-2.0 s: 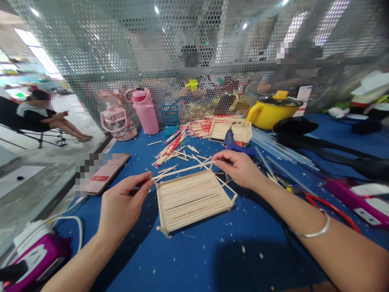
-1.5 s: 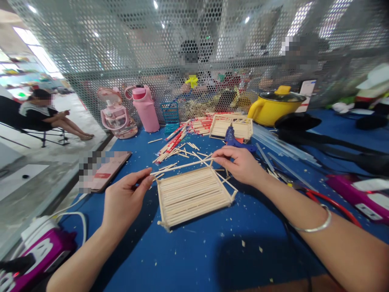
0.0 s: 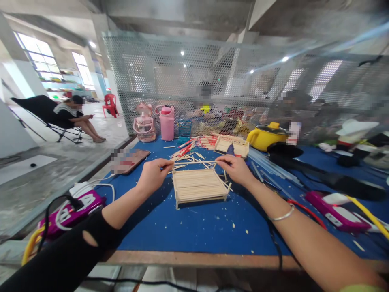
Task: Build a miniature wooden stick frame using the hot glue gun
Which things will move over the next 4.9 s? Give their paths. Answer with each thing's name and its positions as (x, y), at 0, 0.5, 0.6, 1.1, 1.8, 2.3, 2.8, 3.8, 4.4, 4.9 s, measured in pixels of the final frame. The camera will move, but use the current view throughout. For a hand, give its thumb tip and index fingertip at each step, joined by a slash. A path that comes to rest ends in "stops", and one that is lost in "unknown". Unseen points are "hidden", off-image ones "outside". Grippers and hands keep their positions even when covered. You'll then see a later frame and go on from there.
long wooden stick: (194, 162) (205, 142) (201, 145) (197, 148) (210, 208) (203, 185) (206, 189) (201, 185) stops
left hand: (173, 165)/(176, 164) (176, 170)/(175, 171) (177, 170)/(176, 172) (177, 171)/(176, 173) (160, 192)/(169, 187) (175, 195)/(174, 185) (179, 198)/(179, 186) (169, 186)/(172, 180) stops
right hand: (218, 161)/(215, 163) (220, 158)/(219, 161) (218, 160)/(218, 162) (215, 162)/(215, 165) (256, 197)/(248, 199) (238, 182)/(233, 183) (242, 187)/(238, 186) (235, 190)/(229, 188) (232, 187)/(224, 182) (232, 185)/(224, 182)

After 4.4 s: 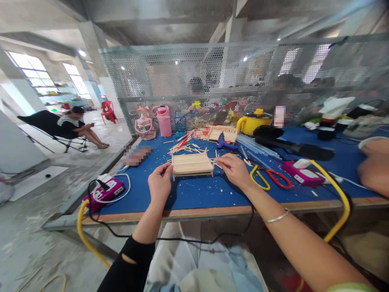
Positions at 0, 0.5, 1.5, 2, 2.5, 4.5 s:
long wooden stick: (193, 162) (194, 163) (194, 161) (192, 136) (192, 143) (213, 128)
left hand: (171, 165)/(171, 165) (171, 166)/(172, 165) (177, 170)/(171, 162) (163, 145)/(165, 149) (172, 147)/(172, 149) (174, 152)/(176, 152)
right hand: (218, 162)/(213, 161) (218, 161)/(213, 160) (221, 158)/(217, 158) (219, 141)/(218, 142) (214, 147)/(212, 146) (216, 147)/(214, 147)

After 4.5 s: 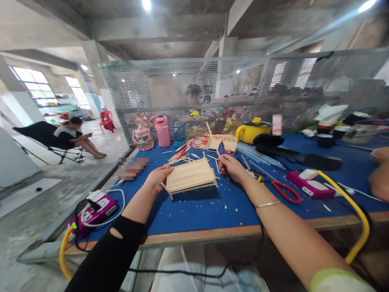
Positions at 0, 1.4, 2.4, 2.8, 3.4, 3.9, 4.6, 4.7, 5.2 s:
long wooden stick: (212, 139) (192, 160) (190, 163) (190, 163) (189, 162) (190, 162) (189, 163) (189, 163) (195, 158)
left hand: (173, 164)/(175, 164) (169, 160)/(169, 161) (171, 165)/(172, 164) (171, 166)/(172, 164) (171, 159)/(173, 164) (173, 160)/(174, 166) (171, 161)/(172, 164) (171, 161)/(172, 165) (185, 158)/(188, 151)
right hand: (216, 158)/(214, 158) (214, 161)/(212, 162) (211, 161)/(209, 161) (210, 161)/(208, 162) (211, 161)/(208, 162) (212, 161)/(210, 162) (210, 161)/(207, 162) (209, 161)/(207, 162) (215, 157)/(212, 157)

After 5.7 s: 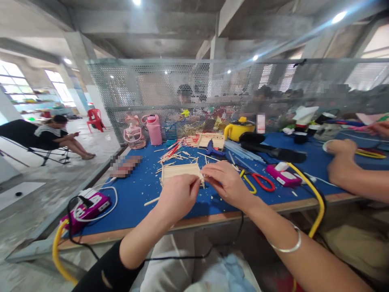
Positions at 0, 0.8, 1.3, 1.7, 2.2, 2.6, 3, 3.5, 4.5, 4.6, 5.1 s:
long wooden stick: (173, 191) (194, 221) (195, 220) (196, 204) (202, 216) (183, 197) (187, 198) (191, 200) (169, 191) (173, 193) (190, 198)
blue-handled cutting pliers: hidden (233, 163) (241, 155) (214, 171) (219, 187) (213, 198) (208, 209) (204, 211) (223, 214) (238, 183) (205, 169)
left hand: (199, 181)/(197, 192) (192, 224)/(196, 237) (194, 222)/(197, 235) (195, 207)/(200, 222) (202, 218)/(205, 234) (181, 200)/(185, 213) (185, 202)/(190, 214) (189, 205)/(188, 224) (170, 196)/(174, 199) (172, 198)/(176, 204) (188, 201)/(192, 211)
right hand: (210, 176)/(205, 168) (233, 165)/(234, 162) (241, 149)/(241, 147) (240, 190)/(234, 179) (222, 224)/(218, 231) (231, 241)/(216, 228) (230, 242)/(210, 216) (227, 239)/(213, 220) (237, 240)/(225, 210) (245, 214)/(238, 197) (208, 162)/(214, 162)

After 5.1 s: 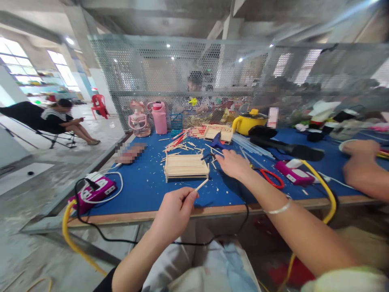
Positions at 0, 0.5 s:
long wooden stick: (198, 188) (210, 209)
left hand: (195, 191)/(199, 201) (210, 212)/(210, 220)
right hand: (216, 154)/(222, 154) (212, 209)/(225, 222)

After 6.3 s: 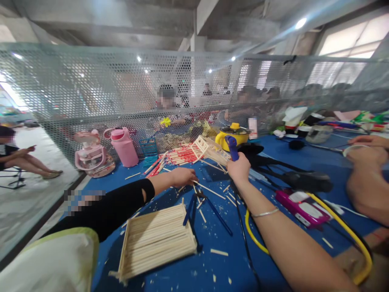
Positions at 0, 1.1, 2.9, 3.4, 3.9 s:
wooden stick frame with rails: (210, 151) (203, 163) stops
blue hot glue gun: (232, 145) (222, 154) (200, 201) stops
scissors with yellow and red handles: (258, 219) (258, 219) (306, 258) outside outside
left hand: (194, 186)/(198, 186) (185, 183)/(184, 177) outside outside outside
right hand: (231, 160)/(231, 156) (217, 163)/(221, 162) (303, 277)/(296, 250) unknown

